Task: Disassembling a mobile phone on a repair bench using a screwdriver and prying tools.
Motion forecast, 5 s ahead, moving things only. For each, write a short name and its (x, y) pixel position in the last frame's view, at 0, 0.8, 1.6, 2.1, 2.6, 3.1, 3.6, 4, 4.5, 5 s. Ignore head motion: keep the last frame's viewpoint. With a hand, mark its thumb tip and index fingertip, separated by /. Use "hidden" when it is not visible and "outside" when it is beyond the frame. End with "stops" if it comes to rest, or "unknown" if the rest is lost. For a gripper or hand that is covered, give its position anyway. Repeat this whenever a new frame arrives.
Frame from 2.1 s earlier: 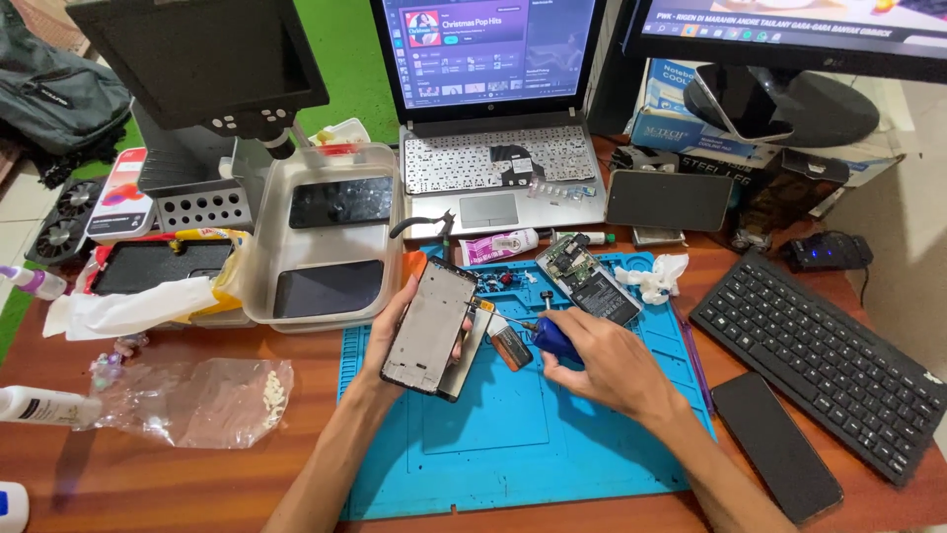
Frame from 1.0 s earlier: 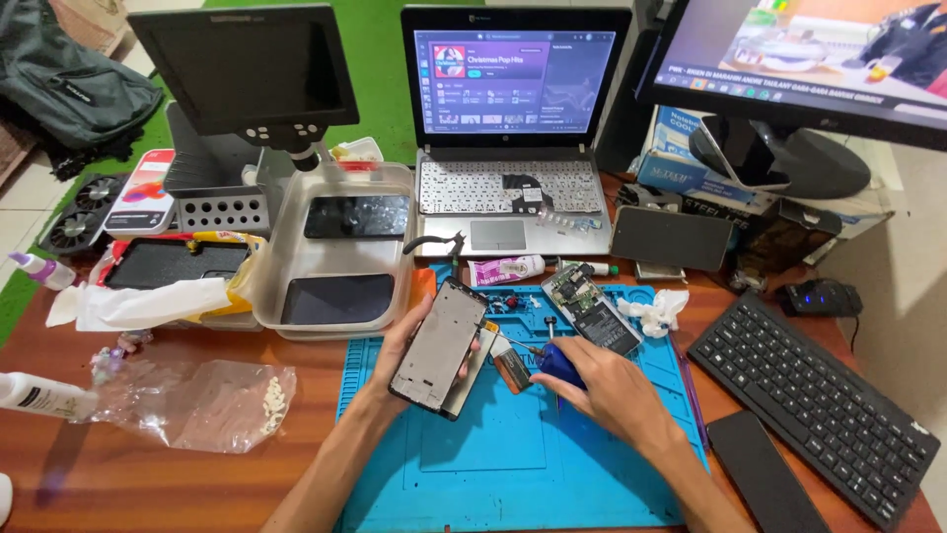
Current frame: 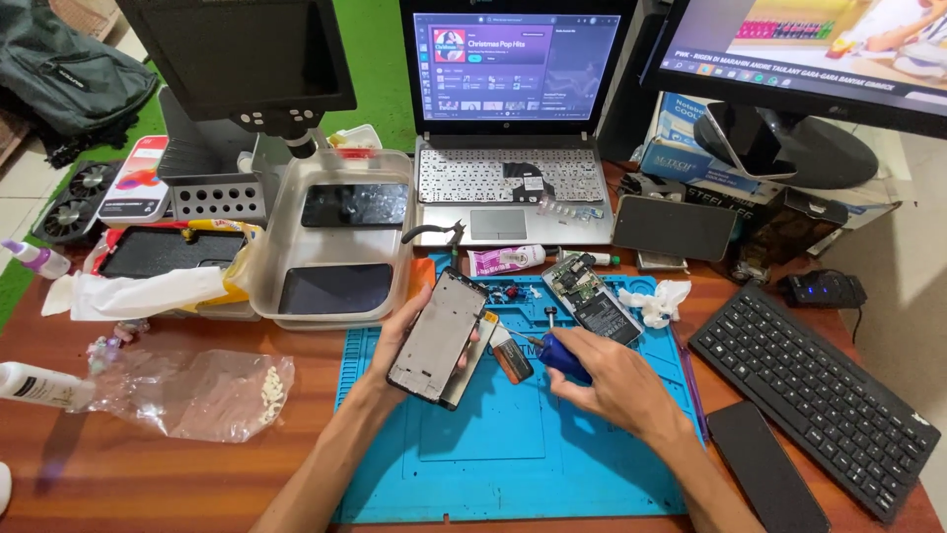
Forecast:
phone frame with grey metal plate: (436, 335) (442, 336) (516, 421) (534, 432) (558, 428) (570, 434) (570, 451) (559, 374) (537, 376) (505, 378)
blue electric rotary tool: (564, 358) (563, 362) (571, 398) (577, 399) (591, 398) (602, 404) (603, 418) (615, 359) (594, 365) (574, 372)
left hand: (429, 287)/(472, 294) (434, 279)/(479, 302) (494, 352)/(499, 316) (496, 364)/(491, 360) (493, 373)/(487, 368) (491, 389)/(483, 393) (479, 420)/(471, 421) (488, 327)/(487, 321) (477, 317)/(496, 292) (495, 324)/(554, 392)
right hand: (547, 378)/(548, 330) (548, 372)/(538, 345) (540, 390)/(526, 382) (546, 409)/(535, 390) (563, 415)/(558, 395) (579, 427)/(568, 405) (586, 443)/(557, 421) (585, 358)/(580, 345) (565, 361)/(561, 353) (549, 370)/(545, 359)

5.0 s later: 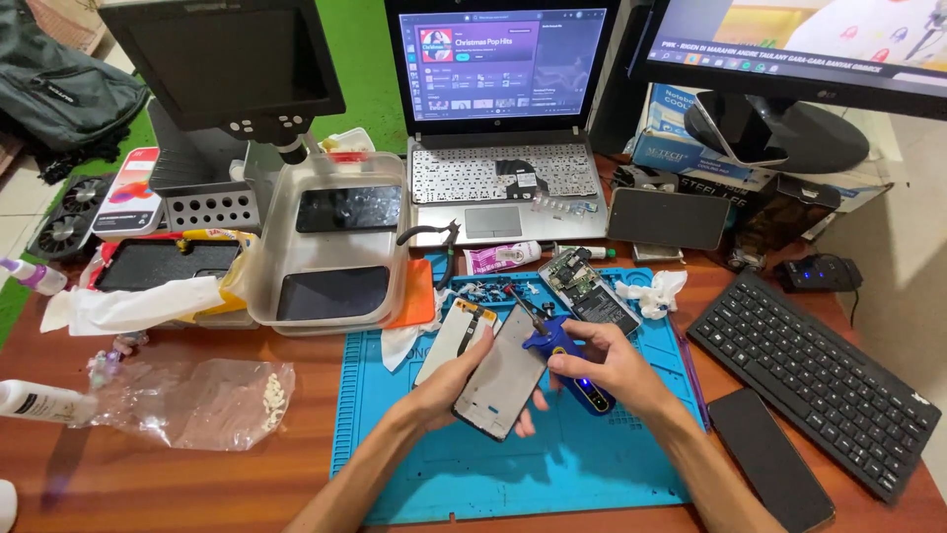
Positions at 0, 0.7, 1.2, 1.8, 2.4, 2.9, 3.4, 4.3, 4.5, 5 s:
phone frame with grey metal plate: (503, 373) (447, 314) stops
blue electric rotary tool: (571, 364) (567, 342) (571, 341) (568, 350) (572, 346) (572, 345) (566, 350) stops
left hand: (490, 320)/(552, 385) (420, 282)/(483, 322) (437, 288)/(472, 312) (447, 288)/(475, 307) (441, 288)/(466, 300) (441, 285)/(468, 302) (439, 286)/(464, 304) (441, 280)/(467, 299) (435, 283)/(469, 305) (434, 283)/(468, 306)
right hand: (546, 363)/(541, 353) (548, 350)/(551, 320) (551, 348)/(556, 323) (547, 360)/(555, 333) (551, 355)/(559, 329) (554, 353)/(560, 328) (549, 362)/(555, 335) stops

